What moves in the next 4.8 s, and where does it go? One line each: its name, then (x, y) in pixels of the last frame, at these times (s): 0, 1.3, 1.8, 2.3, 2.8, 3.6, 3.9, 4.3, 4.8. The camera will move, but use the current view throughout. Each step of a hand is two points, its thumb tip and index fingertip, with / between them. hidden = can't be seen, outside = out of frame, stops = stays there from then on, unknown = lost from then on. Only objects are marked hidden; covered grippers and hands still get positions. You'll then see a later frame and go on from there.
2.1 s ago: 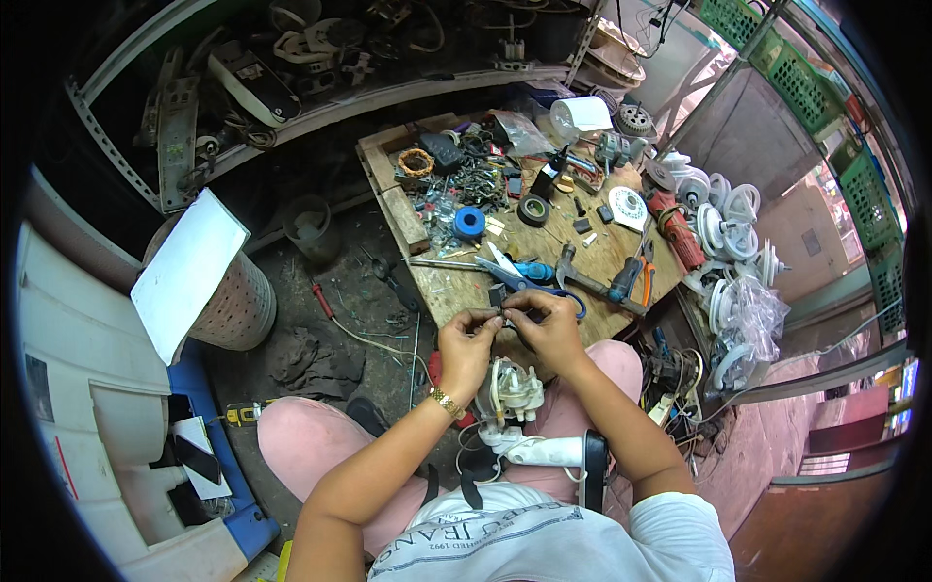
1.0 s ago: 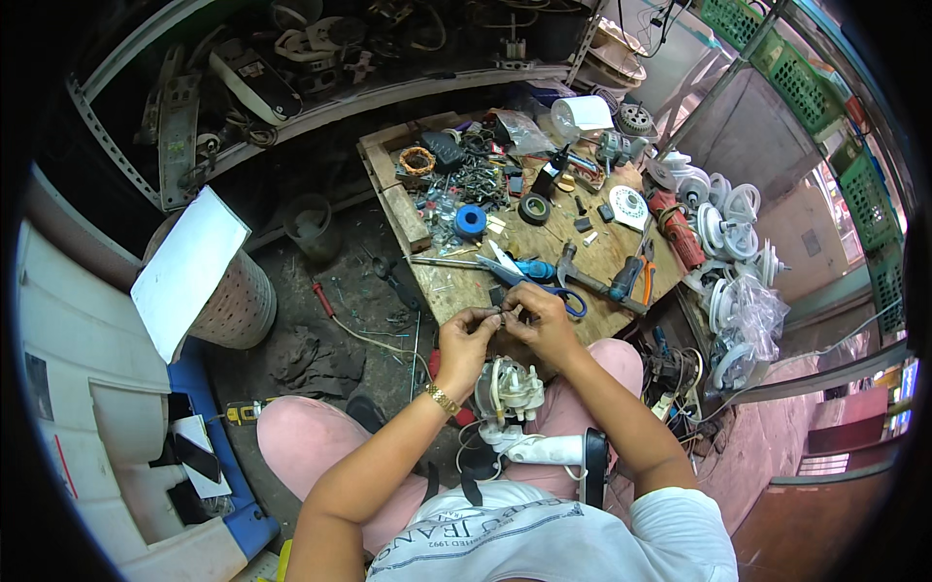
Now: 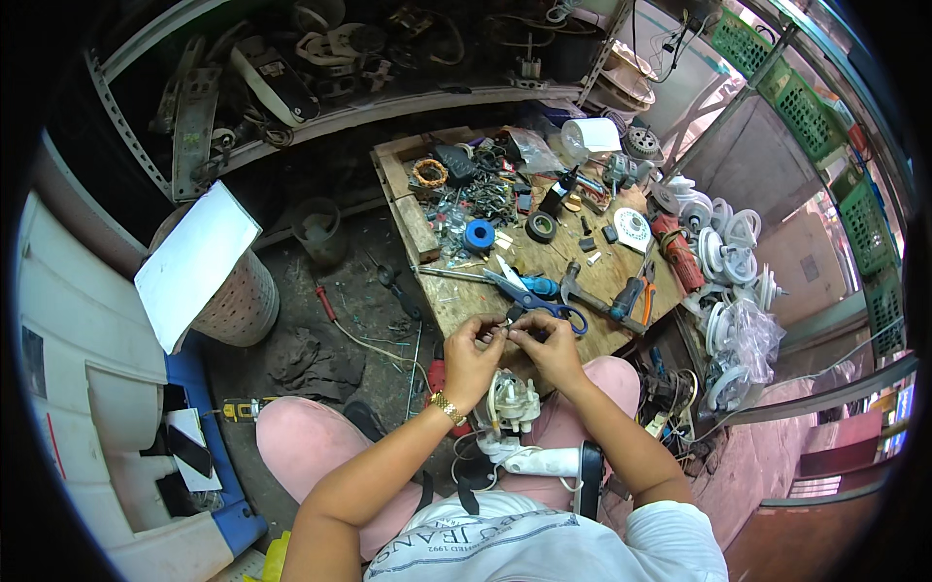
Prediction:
small black capacitor with wires: (514, 313) (516, 320) (521, 318) (532, 321) (530, 320) (508, 327) stops
right hand: (512, 336)/(513, 330) (519, 338)/(524, 331) (518, 331)/(524, 337) (526, 335)/(526, 335) (535, 334)/(532, 341) (521, 335)/(525, 329) (525, 339)/(527, 331) (529, 341)/(531, 326) (529, 338)/(529, 333)

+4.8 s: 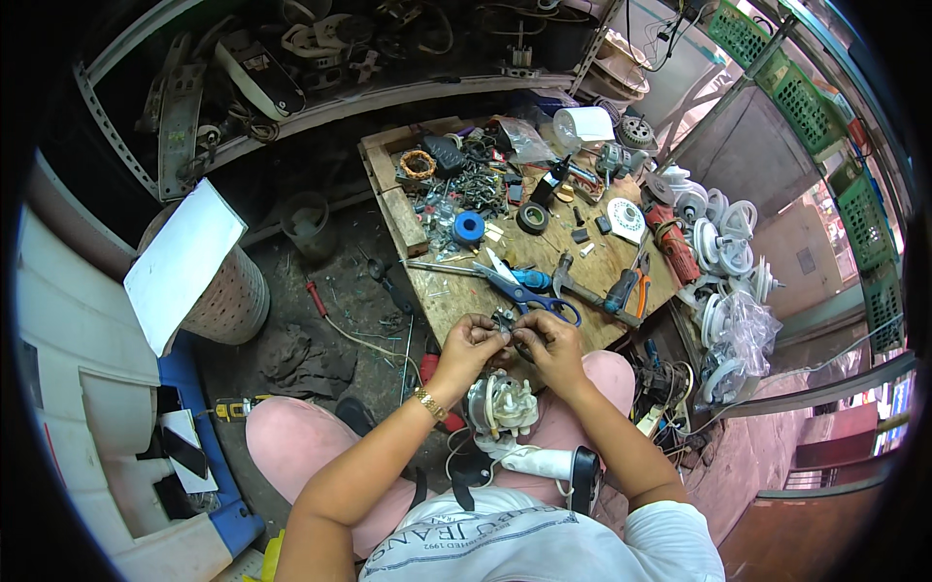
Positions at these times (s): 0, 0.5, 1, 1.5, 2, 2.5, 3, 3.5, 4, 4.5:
left hand: (505, 339)/(493, 322) (500, 338)/(485, 312) (499, 339)/(484, 321) (496, 337)/(487, 328) (499, 335)/(504, 331) (499, 336)/(492, 332) (496, 335)/(488, 333) (500, 335)/(501, 339) (509, 348)/(509, 341) (503, 334)/(502, 322)
right hand: (520, 333)/(520, 328) (510, 339)/(517, 330) (516, 341)/(520, 335) (510, 339)/(511, 337) (509, 335)/(507, 342) (523, 335)/(530, 321) (516, 339)/(513, 326) (514, 344)/(514, 330) stops

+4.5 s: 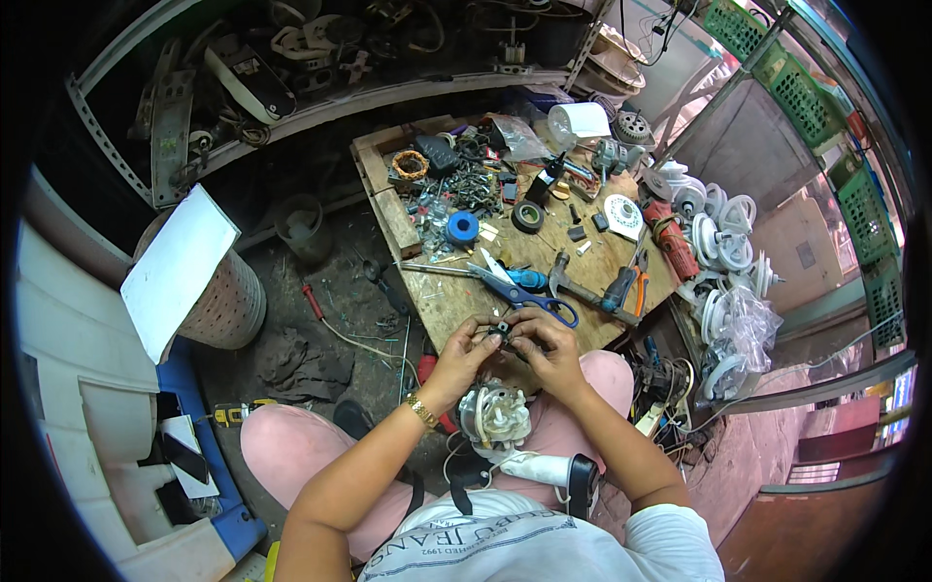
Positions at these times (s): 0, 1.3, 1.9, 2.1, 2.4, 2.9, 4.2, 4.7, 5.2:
small black capacitor with wires: (498, 329) (494, 328) (496, 335) (493, 335) (491, 334) (490, 337) (487, 346) stops
left hand: (498, 336)/(498, 323) (497, 342)/(487, 318) (504, 345)/(501, 328) (499, 342)/(499, 330) (497, 340)/(494, 329) (495, 341)/(494, 330) (501, 357)/(493, 341) stops
right hand: (515, 344)/(515, 334) (513, 347)/(517, 338) (519, 345)/(523, 341) (514, 351)/(517, 349) (514, 351)/(516, 350) (504, 349)/(504, 348) (513, 355)/(511, 357) (512, 354)/(508, 357) (512, 358)/(515, 359)

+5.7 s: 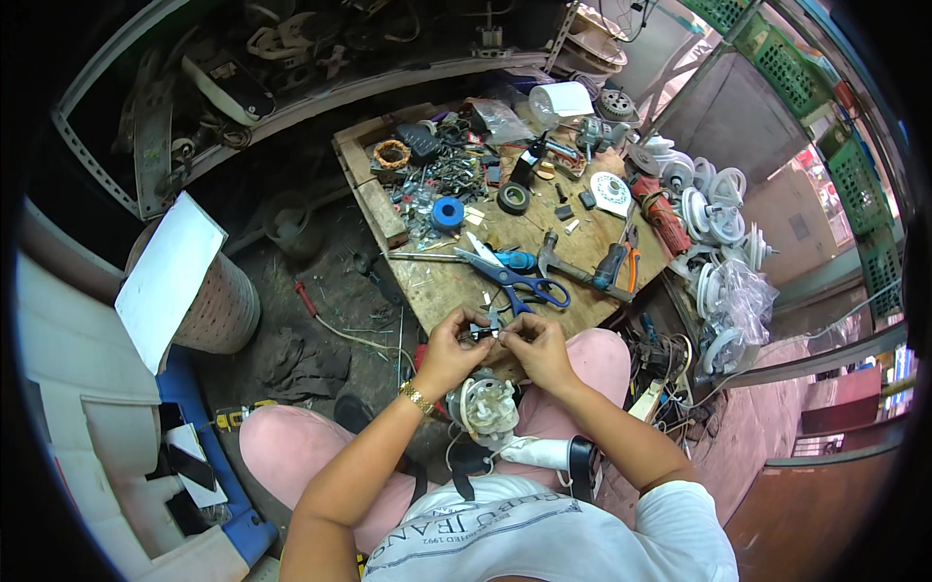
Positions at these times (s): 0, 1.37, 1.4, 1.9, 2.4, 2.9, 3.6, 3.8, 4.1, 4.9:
small black capacitor with wires: (479, 332) (460, 321) (458, 321) (454, 321) (444, 325) (448, 324) (451, 324) stops
blue-handled scissors: (507, 278) (547, 267) (549, 266) (516, 321) (514, 327) (549, 283) (545, 260) stops
right hand: (501, 335)/(503, 337) (555, 305)/(550, 274) (557, 306)/(553, 273) (556, 336)/(544, 303) (554, 343)/(538, 313) (556, 316)/(561, 283) (524, 312)/(524, 310) (496, 327)/(491, 328) stops

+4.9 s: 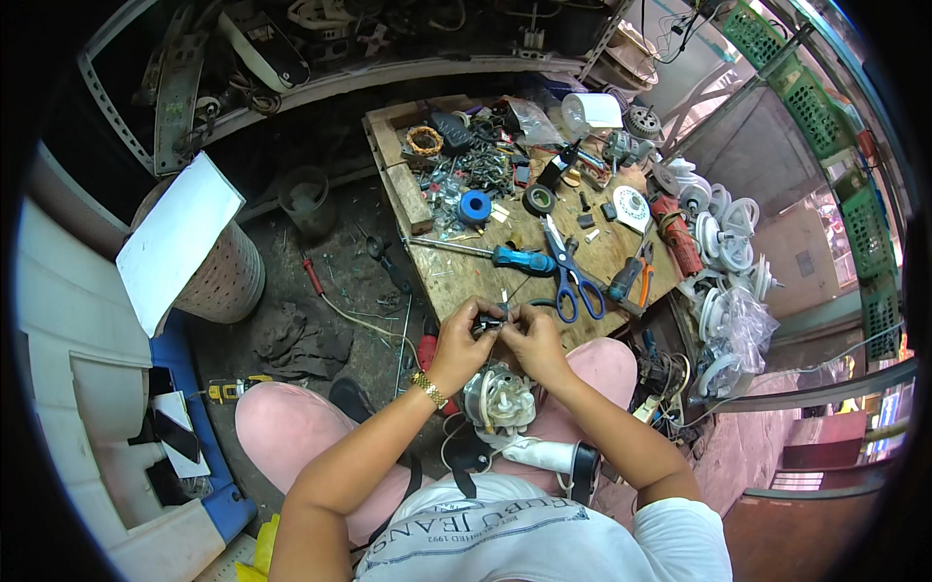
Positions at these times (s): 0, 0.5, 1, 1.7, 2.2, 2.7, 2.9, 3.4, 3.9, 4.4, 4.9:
fan motor with white neck and black base: (502, 400) (499, 406) (498, 409) (471, 387) (480, 385) (476, 391) (480, 392) (482, 400) (476, 398) stops
small black capacitor with wires: (486, 323) (495, 325) (503, 356) (503, 356) (512, 335) (555, 432) (560, 434) (544, 401) (529, 384) (527, 383) (519, 385)
left hand: (497, 331)/(493, 312) (502, 335)/(493, 310) (486, 367)/(467, 302) (472, 397)/(452, 324) (474, 399)/(455, 327) (479, 415)/(463, 341) (481, 415)/(464, 343) (487, 424)/(480, 385) (483, 430)/(479, 399) stops
right hand: (504, 325)/(507, 327) (497, 446)/(505, 370) (498, 437)/(505, 370) (483, 411)/(485, 338) (479, 285)/(468, 273) (520, 381)/(524, 364) (523, 391)/(538, 381) (514, 411)/(532, 401) (513, 423)/(505, 399) (512, 425)/(505, 397) (505, 421)/(503, 393)

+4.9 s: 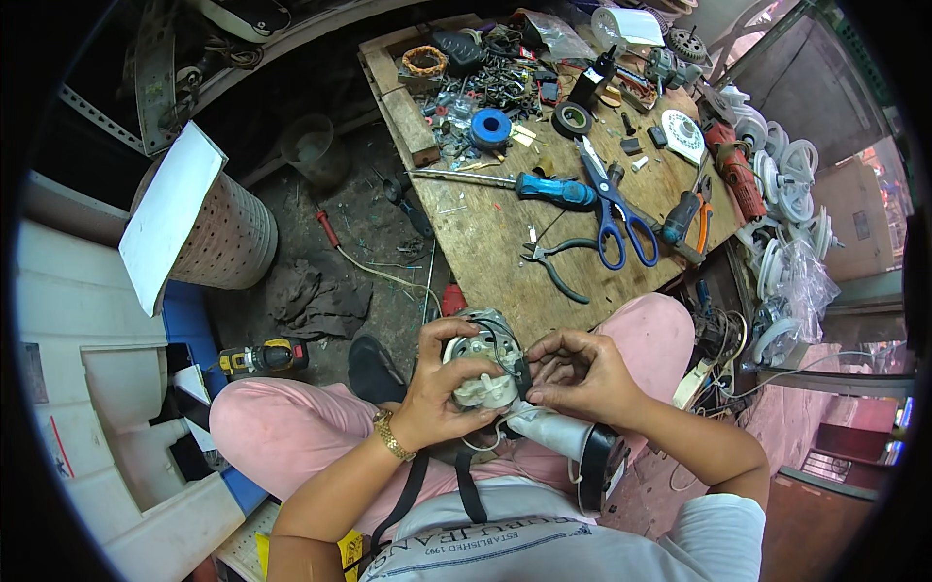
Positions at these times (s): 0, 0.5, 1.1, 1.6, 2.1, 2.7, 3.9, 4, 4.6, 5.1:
fan motor with white neck and black base: (484, 371) (483, 372) (475, 359) (458, 292) (482, 281) (491, 288) (496, 288) (497, 289) (501, 285) (499, 281)
small black capacitor with wires: (523, 378) (519, 379) (584, 521) (596, 542) (584, 390) (556, 271) (508, 256) (490, 260) (441, 298) (431, 293)
left hand: (500, 411)/(495, 373) (499, 413)/(493, 375) (491, 415)/(485, 370) (476, 364)/(470, 323) (491, 336)/(489, 297) (497, 346)/(495, 308) (502, 343)/(505, 307) (501, 342)/(507, 306) (503, 334)/(513, 299) (501, 331)/(509, 293)
right hand: (528, 399)/(529, 361) (522, 408)/(531, 365) (531, 429)/(501, 356) (499, 377)/(505, 290) (512, 358)/(522, 295) (556, 284)/(548, 267) (553, 297)/(556, 284) (551, 295)/(555, 284) (559, 285)/(558, 274) (567, 280)/(552, 267)

